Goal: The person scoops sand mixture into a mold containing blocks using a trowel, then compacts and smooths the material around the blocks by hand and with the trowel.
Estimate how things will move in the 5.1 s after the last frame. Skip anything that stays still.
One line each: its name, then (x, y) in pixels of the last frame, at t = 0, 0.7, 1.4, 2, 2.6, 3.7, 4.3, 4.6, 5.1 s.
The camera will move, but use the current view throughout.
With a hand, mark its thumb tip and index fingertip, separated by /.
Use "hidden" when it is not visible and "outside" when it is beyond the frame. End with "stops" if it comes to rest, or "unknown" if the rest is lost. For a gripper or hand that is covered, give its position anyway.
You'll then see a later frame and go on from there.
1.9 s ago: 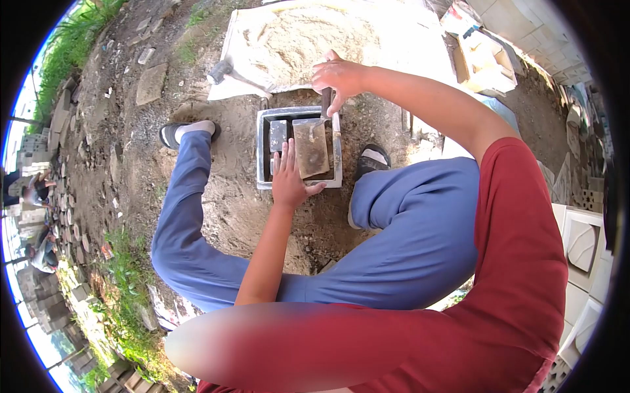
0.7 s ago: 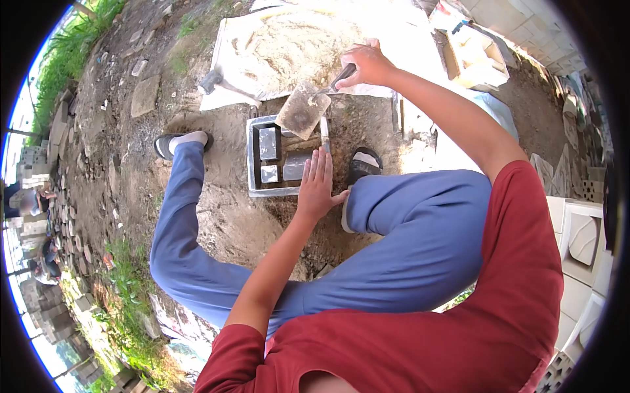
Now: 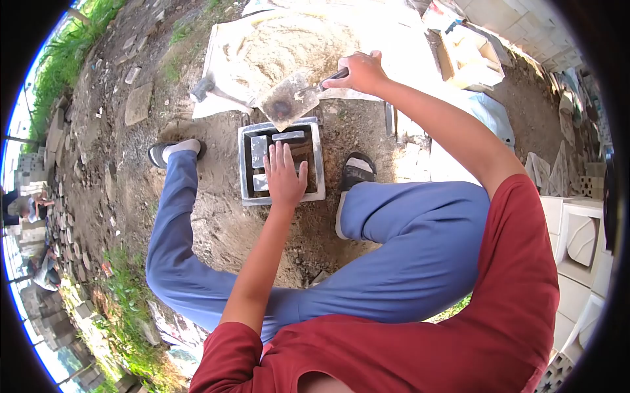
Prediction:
square-bladed metal trowel: (299, 96) (299, 97) (297, 102) (299, 105) (297, 106) (303, 98) (322, 72) (327, 75) (326, 82)
left hand: (305, 161)/(287, 144) (307, 163)/(306, 153) (310, 176)/(309, 163) (285, 197)/(274, 197) (313, 186)/(301, 196) (303, 165)/(301, 161) (286, 150)/(286, 125) (290, 158)/(288, 129) (292, 152)/(288, 132)
right hand: (324, 88)/(347, 79) (323, 89)/(348, 81) (321, 94)/(345, 83) (322, 98)/(349, 90) (322, 98)/(347, 90) (328, 90)/(351, 83) (345, 74)/(368, 91) (350, 76)/(372, 94) (347, 83)/(363, 99)

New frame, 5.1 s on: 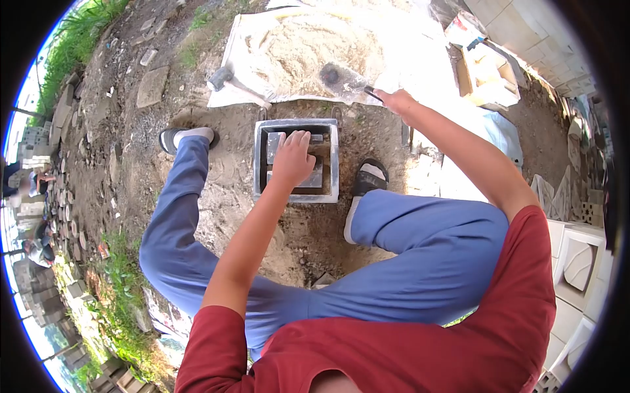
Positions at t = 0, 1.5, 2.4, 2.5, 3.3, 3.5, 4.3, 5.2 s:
square-bladed metal trowel: (349, 85) (320, 46) (325, 72) (322, 71) (310, 60) (307, 58) (323, 86) (310, 141)
left hand: (310, 152)/(307, 132) (277, 118)/(267, 114) (261, 124)/(253, 124) (261, 124)/(254, 125) (260, 123)/(257, 126) stops
right hand: (371, 89)/(384, 107) (330, 53)/(338, 56) (336, 78)/(345, 82) (332, 76)/(340, 80) (324, 65)/(330, 61) (321, 63)/(328, 58) (360, 95)/(361, 84) (345, 137)/(345, 131)

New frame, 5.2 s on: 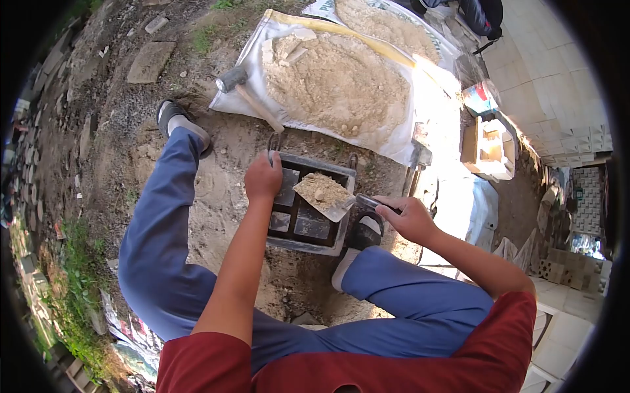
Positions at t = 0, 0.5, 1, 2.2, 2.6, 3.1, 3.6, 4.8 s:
square-bladed metal trowel: (338, 199) (338, 188) (353, 186) (321, 171) (319, 166) (312, 155) (329, 160) (319, 158)
left hand: (275, 153)/(268, 158) (277, 153)/(270, 158) (275, 153)/(264, 148) (273, 173)/(262, 176) (288, 183)/(262, 175) (271, 174)/(263, 175) (271, 173)/(264, 180) (269, 176)/(263, 182)
right hand: (378, 209)/(375, 198) (373, 179)/(372, 183) (397, 170)/(405, 185) (345, 145)/(353, 155) (345, 143)/(353, 153) (322, 131)/(322, 132) (328, 139)/(341, 140) (321, 132)/(329, 133)

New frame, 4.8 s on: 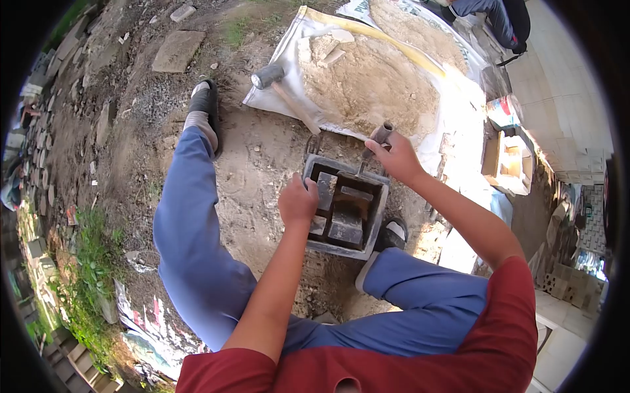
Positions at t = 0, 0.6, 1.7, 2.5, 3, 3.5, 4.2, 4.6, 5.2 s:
square-bladed metal trowel: (361, 167) (373, 170) (374, 175) (371, 180) (397, 192) (405, 203) (400, 211) (395, 213) (398, 216)
left hand: (308, 179)/(301, 184) (308, 179)/(300, 183) (308, 178)/(298, 179) (308, 177)/(299, 180) (308, 177)/(298, 180) (355, 197)/(354, 162) (351, 191)/(356, 187) (355, 190)/(357, 187) (344, 204)/(359, 185)
right hand: (366, 142)/(372, 143) (377, 153)/(383, 153) (377, 155)/(386, 144) (374, 160)/(382, 151) (410, 182)/(413, 173) (424, 204)/(435, 200) (411, 216)/(414, 213) (411, 219)/(410, 216) (409, 225)/(406, 221)

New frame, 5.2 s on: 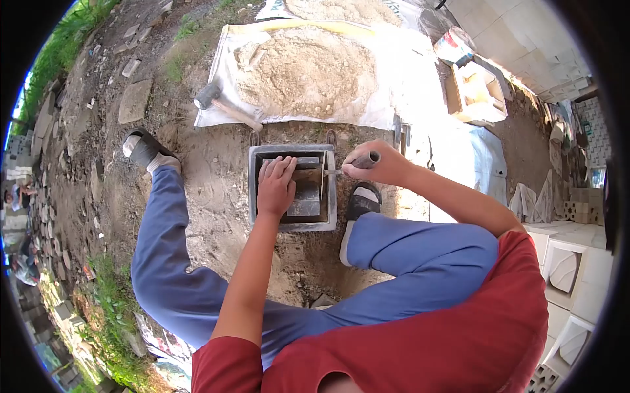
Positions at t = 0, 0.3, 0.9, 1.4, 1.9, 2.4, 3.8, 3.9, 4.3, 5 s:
square-bladed metal trowel: (332, 172) (330, 190) (334, 175) (336, 175) (331, 183) (333, 173) (331, 191) (332, 193) (333, 184) (334, 176)
right hand: (346, 177)/(343, 174) (346, 190)/(343, 188) (350, 181)/(348, 177) (354, 184)/(350, 181) (345, 183)/(342, 180) (352, 173)/(348, 171) (349, 199)/(343, 195) (349, 199)/(343, 195) (350, 193)/(345, 189) (352, 181)/(345, 177)

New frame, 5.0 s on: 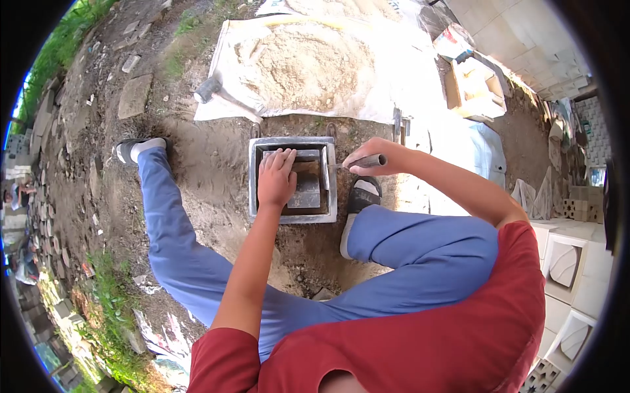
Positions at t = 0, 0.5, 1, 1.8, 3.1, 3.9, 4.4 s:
square-bladed metal trowel: (335, 166) (334, 161) (302, 203) (296, 196) (283, 180) stops
left hand: (290, 170)/(294, 149) (270, 172)/(278, 158) (254, 188)/(247, 184) (269, 195)/(256, 188) (268, 193)/(249, 182) (268, 195)/(252, 185) (268, 194)/(253, 186)
right hand: (353, 171)/(346, 168) (357, 161)/(355, 162) (316, 209)/(317, 208) (342, 205)/(327, 200) (314, 185)/(299, 183) (311, 180)/(296, 179) (307, 182)/(295, 180)

